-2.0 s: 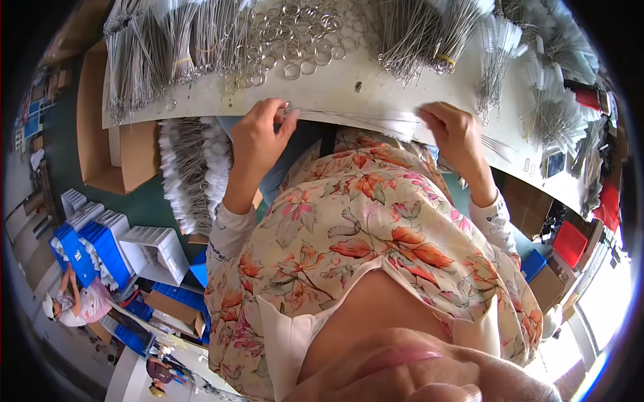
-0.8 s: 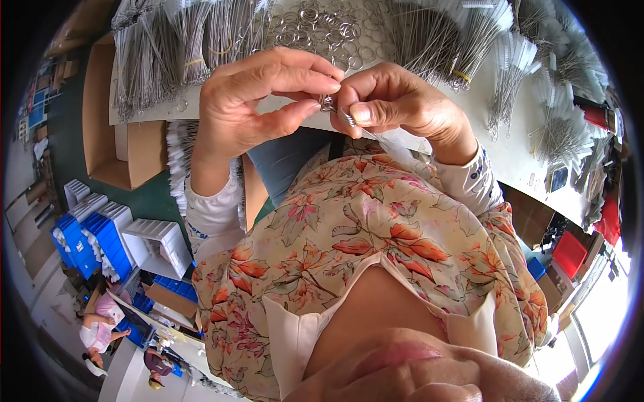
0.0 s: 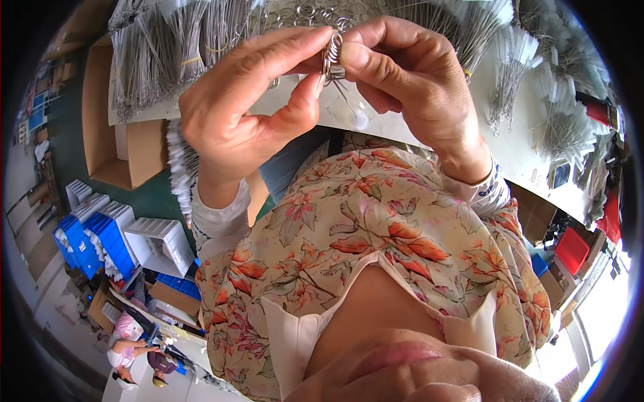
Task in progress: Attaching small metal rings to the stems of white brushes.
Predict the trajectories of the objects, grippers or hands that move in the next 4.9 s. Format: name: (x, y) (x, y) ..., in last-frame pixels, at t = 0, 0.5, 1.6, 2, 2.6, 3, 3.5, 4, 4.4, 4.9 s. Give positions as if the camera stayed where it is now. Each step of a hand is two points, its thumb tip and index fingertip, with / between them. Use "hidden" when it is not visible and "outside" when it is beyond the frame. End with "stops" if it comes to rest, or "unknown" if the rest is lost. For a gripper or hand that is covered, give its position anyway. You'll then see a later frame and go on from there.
bunch of white wire-stem brushes: (347, 100) (338, 84) (248, 101) (164, 177) (187, 144) (205, 163) hidden hidden hidden hidden
small metal ring: (329, 60) (326, 57) (230, 57) hidden hidden hidden hidden hidden hidden hidden
left hand: (311, 63)/(316, 29) (316, 44)/(321, 16) (175, 51)/(205, 42) (99, 141)/(116, 126) (196, 153)/(195, 155) (199, 154)/(191, 153) (218, 160)/(202, 157) (113, 129)/(110, 126) outside outside
right hand: (349, 52)/(334, 60) (352, 56)/(338, 50) (270, 70)/(264, 64) (264, 110)/(264, 106) (306, 126)/(304, 125) (317, 125)/(314, 123) (313, 129)/(312, 126) (386, 121)/(379, 118) (538, 13)/(532, 10) outside

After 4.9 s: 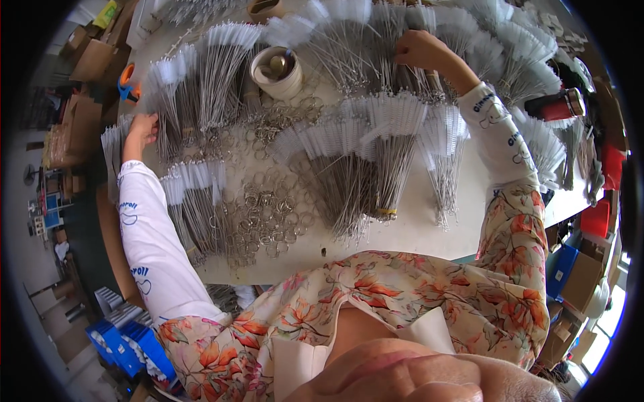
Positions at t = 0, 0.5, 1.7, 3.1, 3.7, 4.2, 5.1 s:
bunch of white wire-stem brushes: hidden hidden (175, 65) (334, 269) (453, 223) (450, 218) (365, 276)
small metal ring: hidden hidden hidden hidden hidden (286, 229) (302, 283)
left hand: (155, 114)/(155, 118) (160, 112)/(160, 113) (183, 77)/(183, 82) (360, 245)/(361, 249) (369, 270)/(368, 262) (291, 233)/(284, 232) (290, 287)/(295, 277)
right hand: (399, 55)/(406, 50) (499, 49)/(502, 50) (402, 16)/(404, 19) (391, 221)/(365, 216) (394, 243)/(396, 242) (382, 238)/(385, 234) (317, 301)/(312, 302)

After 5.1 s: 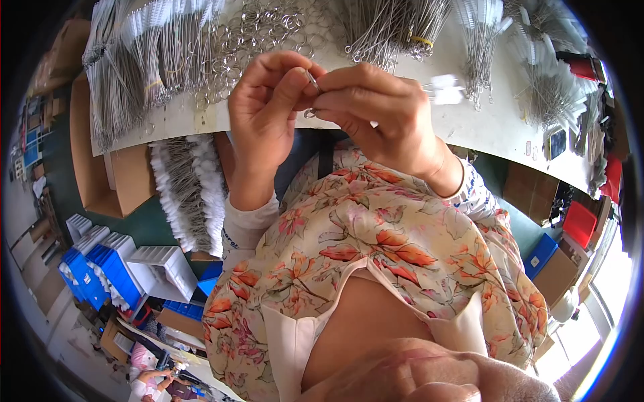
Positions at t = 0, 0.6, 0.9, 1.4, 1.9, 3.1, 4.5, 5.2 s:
bunch of white wire-stem brushes: (408, 94) (328, 83) (320, 82) (375, 88) (377, 100) stops
small metal ring: (312, 80) (305, 75) (300, 70) (294, 102) hidden (284, 103) stops
bunch of white wire-stem brushes: hidden hidden hidden hidden hidden hidden (144, 66) (203, 49)
left hand: (293, 75)/(304, 64) (300, 85)/(294, 53) (292, 78)/(292, 47) (218, 36)/(206, 41) (195, 36)/(198, 40) (112, 91)/(113, 91) (133, 76)/(145, 68) (192, 58)/(211, 52)
right hand: (329, 114)/(323, 106) (329, 83)/(317, 79) (317, 72)/(310, 76) (314, 107)/(304, 101) outside (477, 29)/(479, 28) (542, 102)/(545, 99) (569, 71)/(575, 74)

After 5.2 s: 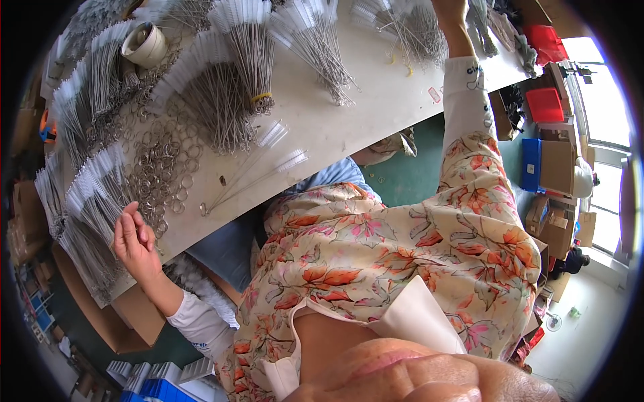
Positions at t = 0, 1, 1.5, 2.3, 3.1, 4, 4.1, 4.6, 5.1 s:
bunch of white wire-stem brushes: (254, 173) (254, 173) (254, 173) hidden (257, 168) (207, 243) (208, 248) (206, 248) (202, 257)
small metal ring: (203, 209) (203, 209) hidden hidden (192, 215) (191, 229) (191, 231) (193, 231) (180, 242)
bunch of white wire-stem brushes: (126, 206) (126, 176) (234, 228) (245, 213) (270, 171) (209, 243) (211, 248) (212, 242) (205, 252)
left hand: (123, 217)/(132, 204) (145, 192)/(153, 173) (225, 159)/(217, 155) (239, 220)/(220, 204) (189, 218)/(188, 217) (187, 231)/(166, 221) (189, 234)/(170, 223) (181, 231)/(178, 220) (163, 254)/(169, 239)
right hand: outside outside (238, 103)/(221, 126) (234, 209)/(240, 215) (221, 212)/(219, 210) (187, 231)/(188, 228) (190, 235)/(188, 230) (201, 228)/(198, 223) (198, 238)/(196, 233)

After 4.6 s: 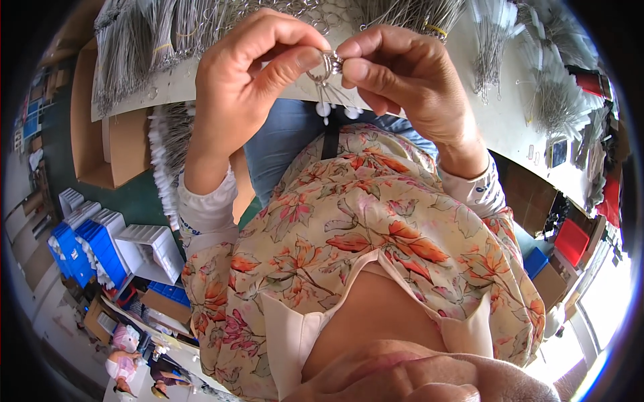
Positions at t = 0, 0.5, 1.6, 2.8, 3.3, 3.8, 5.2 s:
bunch of white wire-stem brushes: (327, 92) (306, 100) (149, 175) (191, 160) hidden hidden hidden
small metal ring: (320, 66) (291, 65) (147, 122) hidden hidden hidden hidden
bunch of white wire-stem brushes: (337, 92) (313, 98) (155, 167) (193, 159) hidden hidden hidden
left hand: (314, 53)/(318, 42) (267, 58)/(286, 50) (104, 142)/(125, 130) (195, 145)/(181, 140) (188, 163)/(184, 158) unknown
right hand: (348, 68)/(338, 63) (318, 79)/(311, 73) (123, 120)/(130, 132) (265, 99)/(261, 98) (269, 116)/(266, 113) outside unknown

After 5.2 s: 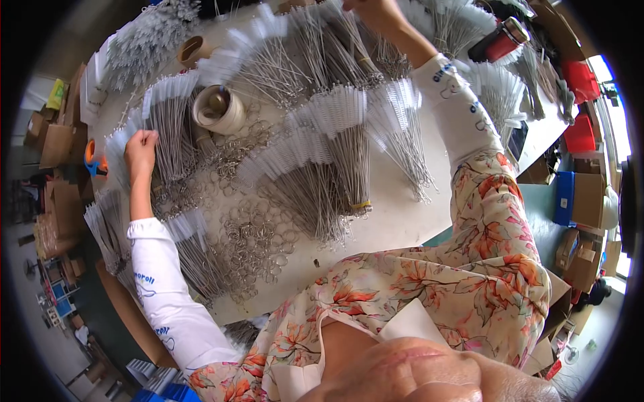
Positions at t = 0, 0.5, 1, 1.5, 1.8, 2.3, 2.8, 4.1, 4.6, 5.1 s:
bunch of white wire-stem brushes: hidden (131, 119) hidden hidden hidden hidden (224, 123) (338, 225) (370, 187) (328, 214)
small metal ring: hidden hidden hidden hidden hidden hidden hidden hidden (274, 188) (283, 217)
left hand: (156, 131)/(153, 135) (135, 130)/(133, 140) (84, 129)/(86, 130) (114, 96)/(119, 96) (176, 56)/(178, 60) (83, 83)/(97, 78) (214, 135)/(224, 118) (337, 233)/(328, 226) (275, 188)/(272, 190) (269, 212)/(269, 205)
right hand: (353, 0)/outside (415, 11)/(424, 14) (420, 8)/(423, 12) (446, 13)/(446, 10) (443, 15)/(444, 16) outside (232, 83)/(222, 102) (348, 223)/(349, 223) (336, 190)/(329, 189) (295, 235)/(290, 233)

